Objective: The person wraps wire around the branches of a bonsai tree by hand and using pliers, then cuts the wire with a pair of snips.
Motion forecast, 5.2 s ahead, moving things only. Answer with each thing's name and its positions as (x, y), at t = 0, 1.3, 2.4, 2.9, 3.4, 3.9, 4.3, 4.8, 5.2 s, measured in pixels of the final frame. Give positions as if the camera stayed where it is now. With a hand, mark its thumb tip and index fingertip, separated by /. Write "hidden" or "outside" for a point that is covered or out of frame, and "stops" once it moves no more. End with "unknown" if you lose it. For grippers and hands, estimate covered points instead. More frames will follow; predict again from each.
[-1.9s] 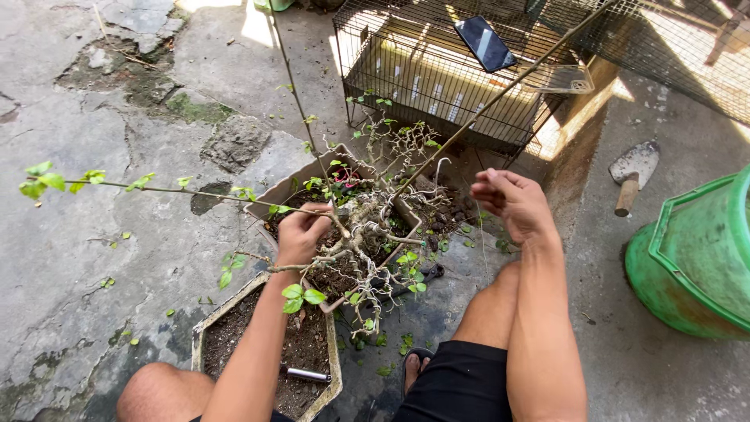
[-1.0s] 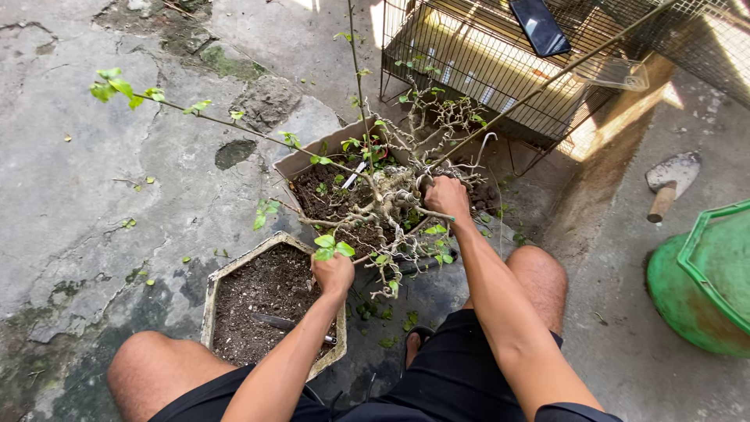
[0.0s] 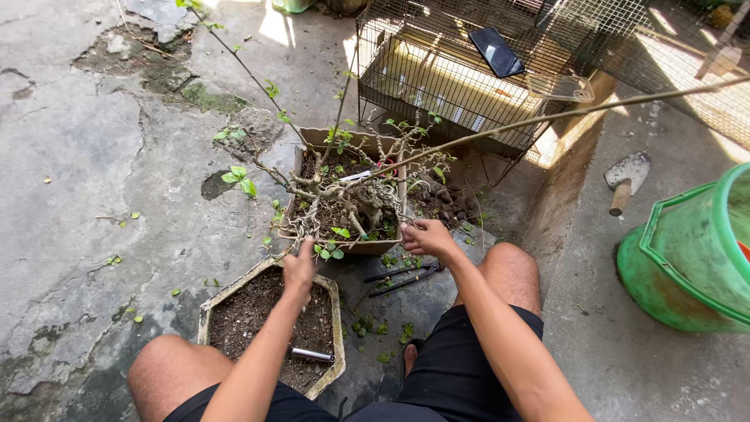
silver bonsai wire: (449, 163) (449, 163) hidden hidden (401, 207) (414, 204) (417, 203) (418, 197) (418, 175)
left hand: (309, 239)/(293, 248) (393, 265)/(388, 267) (373, 201)/(376, 198) (370, 201)/(371, 199) (374, 194)/(374, 195) (398, 194)/(378, 195) (391, 205)/(386, 192) (395, 211)/(387, 182) (395, 209)/(384, 180)
right hand: (404, 225)/(404, 229) (434, 211)/(433, 217) (382, 198)/(378, 192) (463, 197)/(468, 187) (404, 211)/(416, 209) (428, 210)/(431, 223) (434, 206)/(436, 213) (435, 196)/(442, 203) (437, 169)/(445, 172)

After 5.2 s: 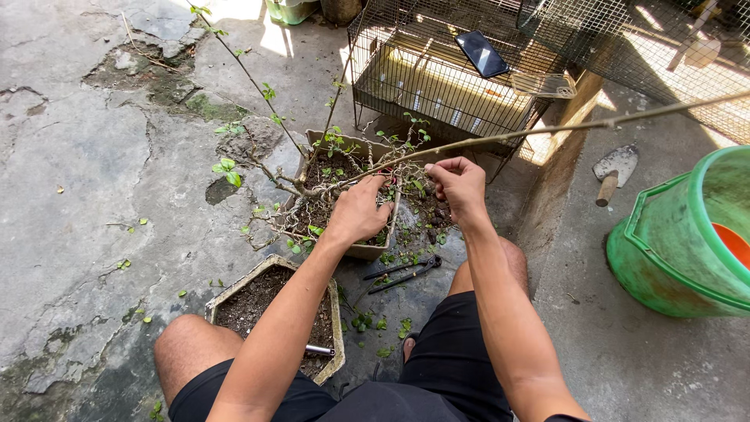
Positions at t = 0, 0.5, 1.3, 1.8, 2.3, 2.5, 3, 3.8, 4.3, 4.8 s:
silver bonsai wire: (412, 172) (411, 161) (392, 198) (385, 199) (379, 196) (381, 196) (384, 203) (390, 199) (385, 196) (383, 190)
left hand: (391, 204)/(380, 177) (393, 204)/(383, 176) (359, 209)/(353, 186) (355, 215)/(359, 186) (357, 206)/(359, 187) (360, 209)/(362, 189) (361, 211)/(362, 188) (359, 224)/(347, 184) (379, 207)/(367, 195) (383, 198)/(371, 193)
right hand: (430, 165)/(438, 168) (430, 158)/(426, 148) (400, 198)/(393, 209) (387, 204)/(410, 185) (382, 190)/(382, 188) (384, 195)/(384, 189) (394, 201)/(386, 207) (407, 195)/(396, 196) (385, 200)/(391, 191) (386, 185)/(397, 193)

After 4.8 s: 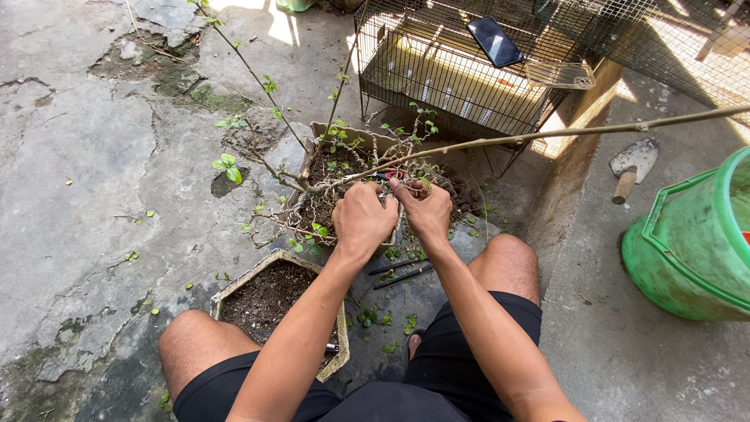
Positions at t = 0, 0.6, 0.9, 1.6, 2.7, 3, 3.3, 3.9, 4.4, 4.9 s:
silver bonsai wire: (390, 188) (387, 183) (390, 182) (391, 182) (414, 201) (419, 204) (422, 200) (420, 198) (421, 192) (427, 191)
left hand: (390, 197)/(378, 191) (383, 185)/(376, 190) (381, 184)/(381, 199) (383, 184)/(381, 191) (411, 296)/(412, 303) (403, 216)/(412, 212) (392, 200)/(394, 191) (397, 194)/(397, 186) stops
right hand: (393, 183)/(405, 190) (392, 182)/(408, 178) (393, 182)/(399, 177) (394, 181)/(401, 182) (430, 209)/(427, 207) (430, 206)/(432, 203) (434, 207)/(436, 202) (431, 209)/(434, 206) (433, 195)/(443, 188) (442, 194)/(446, 188)

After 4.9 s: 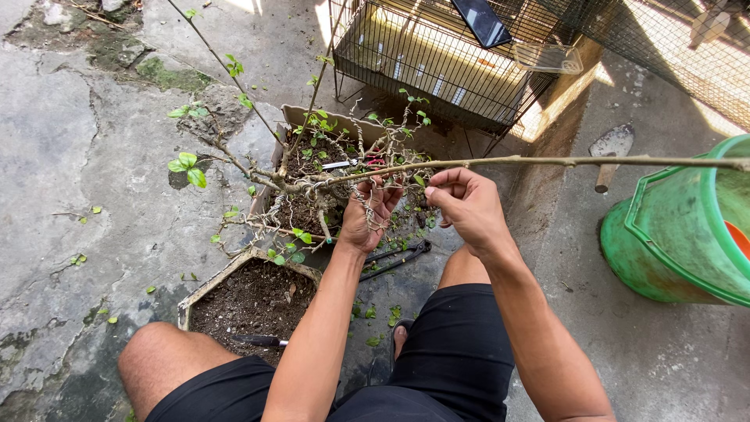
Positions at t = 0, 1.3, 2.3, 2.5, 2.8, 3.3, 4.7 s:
silver bonsai wire: (412, 186) (413, 154) (393, 167) (394, 167) (385, 198) (383, 211) (381, 219)
left hand: (378, 185)/(381, 180) (376, 183)/(382, 178) (367, 187)/(376, 179) (370, 187)/(371, 182) (365, 182)/(366, 179) (372, 197)/(369, 180) (365, 198)/(368, 197)
right hand: (429, 190)/(433, 183) (431, 146)/(427, 142) (410, 174)/(406, 164) (413, 171)/(409, 161) (418, 187)/(434, 162) (382, 178)/(386, 172) (384, 183)/(392, 173)

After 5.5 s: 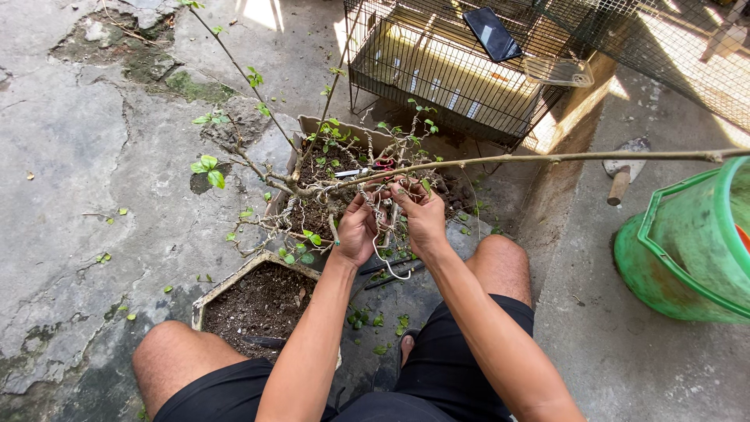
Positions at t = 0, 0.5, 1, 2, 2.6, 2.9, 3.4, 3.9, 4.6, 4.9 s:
silver bonsai wire: (384, 256) (376, 254) (376, 245) (421, 197) (433, 198) (432, 198) (435, 198) (435, 157) (422, 151) (423, 174)
left hand: (371, 199)/(375, 184) (382, 200)/(388, 184) (389, 192)/(389, 182) stops
right hand: (396, 189)/(399, 182) (390, 259)/(386, 247) (380, 266)/(375, 270) (453, 201)/(441, 212) (462, 205)/(455, 217) (457, 210)/(445, 206) (456, 201)/(450, 214) (454, 146)/(457, 157) (433, 136)/(438, 149) (427, 171)/(428, 181)

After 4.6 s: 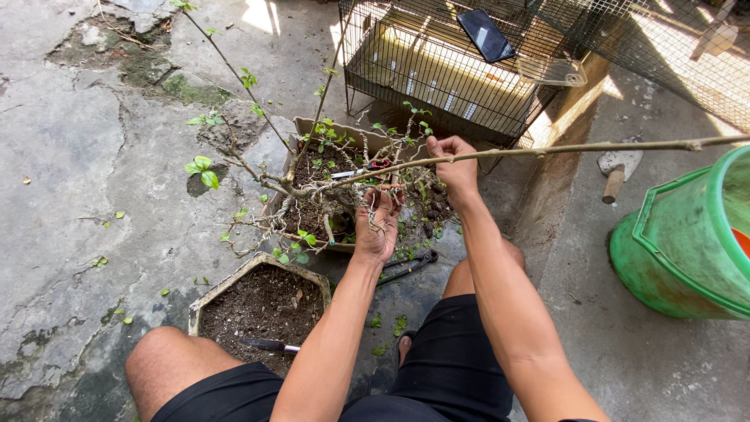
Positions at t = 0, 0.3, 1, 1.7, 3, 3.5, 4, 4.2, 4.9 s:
silver bonsai wire: (417, 152) (419, 175) (410, 187) (389, 221) (361, 239) (377, 245) stops
left hand: (385, 193)/(386, 189) (385, 194)/(386, 189) (383, 192)/(380, 183) (383, 186)/(383, 171) (377, 208)/(383, 208) (381, 199)/(381, 185) (386, 185)/(387, 185) stops
right hand: (428, 137)/(433, 149) (422, 172)/(424, 182) (428, 190)/(443, 188) (388, 184)/(391, 186) (395, 186)/(402, 179) (398, 189)/(405, 175) (402, 177)/(405, 173) (403, 178)/(404, 171) (404, 176)/(404, 164)

